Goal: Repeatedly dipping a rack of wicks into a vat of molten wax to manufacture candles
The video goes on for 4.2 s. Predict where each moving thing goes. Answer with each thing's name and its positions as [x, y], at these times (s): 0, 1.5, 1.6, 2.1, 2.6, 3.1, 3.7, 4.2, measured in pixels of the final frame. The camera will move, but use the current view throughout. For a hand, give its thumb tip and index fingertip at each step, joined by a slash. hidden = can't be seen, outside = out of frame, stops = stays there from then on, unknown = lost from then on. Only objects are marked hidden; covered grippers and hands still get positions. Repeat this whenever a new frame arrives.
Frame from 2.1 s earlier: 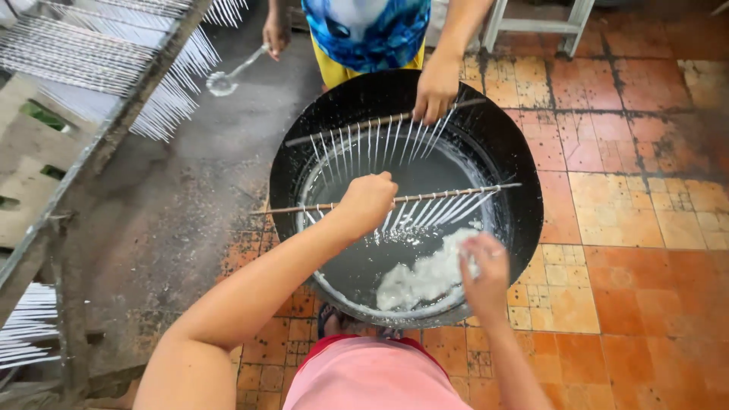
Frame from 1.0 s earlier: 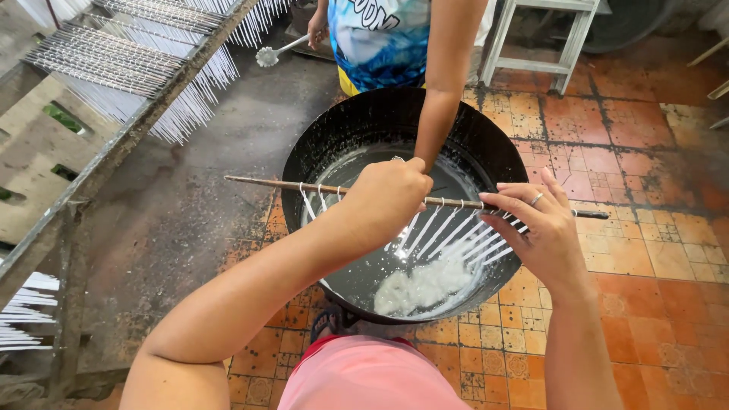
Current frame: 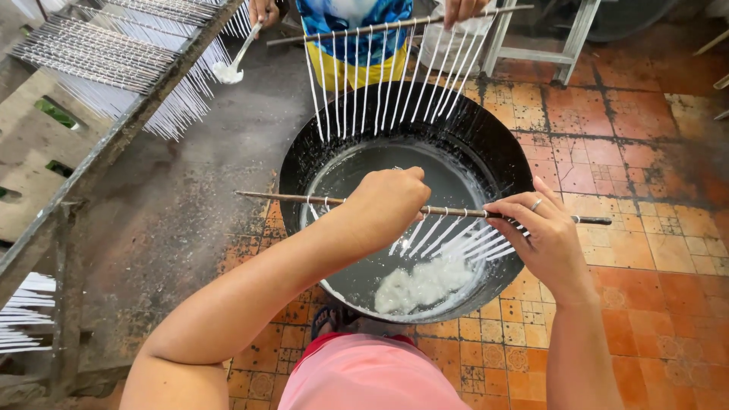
wooden rod with hanging white wicks: [428, 213] [390, 205] [391, 197] [400, 166] [411, 183] [422, 200] stops
left hand: [415, 215]/[415, 204] [381, 208]/[378, 207] [383, 201]/[379, 199] [391, 169]/[386, 163] [398, 186]/[394, 180] [408, 204]/[403, 197] stops
right hand: [487, 219]/[487, 210] [432, 258]/[436, 248] [433, 261]/[435, 250] [467, 228]/[465, 215] [475, 187]/[473, 180] [553, 242]/[549, 231] [462, 273]/[458, 255] [460, 266]/[458, 249]

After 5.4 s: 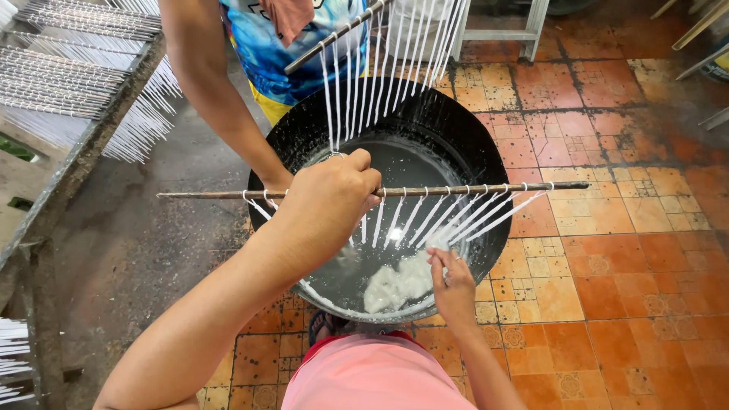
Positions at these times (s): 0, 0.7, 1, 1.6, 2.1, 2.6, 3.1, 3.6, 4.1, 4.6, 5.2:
wooden rod with hanging white wicks: [385, 196] [388, 193] [390, 195] [389, 195] [386, 194] [381, 188] [382, 189] [371, 179] [371, 200] [376, 218] [379, 178]
left hand: [371, 199]/[364, 196] [377, 195]/[370, 192] [379, 199]/[371, 191] [376, 199]/[369, 193] [373, 198]/[369, 190] [371, 193]/[362, 187] [372, 194]/[363, 192] [365, 183]/[361, 179] [367, 207]/[362, 202] [372, 223]/[367, 222] [374, 182]/[368, 179]
right hand: [434, 260]/[428, 251] [442, 266]/[436, 245] [439, 260]/[434, 241] [439, 256]/[434, 237] [444, 257]/[437, 236] [404, 318]/[424, 318] [448, 267]/[450, 249] [410, 281]/[412, 272] [411, 265]/[413, 261] [412, 263]/[412, 260] [426, 246]/[429, 237]

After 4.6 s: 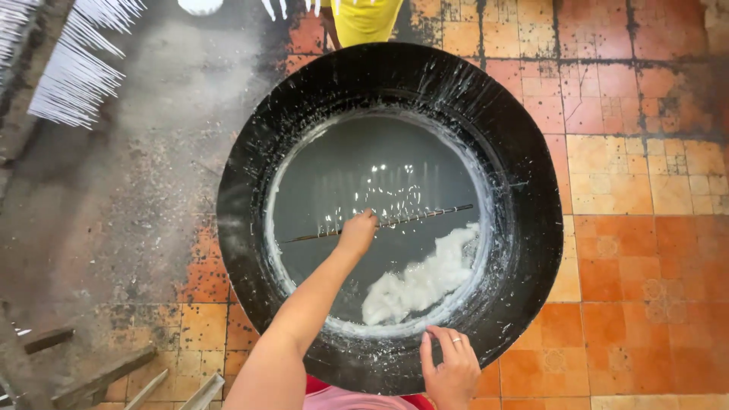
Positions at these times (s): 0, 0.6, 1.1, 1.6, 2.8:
wooden rod with hanging white wicks: [380, 223] [393, 222] [422, 336] [418, 373] [380, 231]
left hand: [375, 229]/[370, 228] [385, 225]/[378, 223] [406, 323]/[396, 321] [404, 359]/[394, 354] [367, 235]/[364, 234]
right hand: [428, 334]/[428, 328] [451, 332]/[455, 315] [498, 355]/[492, 344] [509, 392]/[495, 389] [435, 352]/[434, 347]

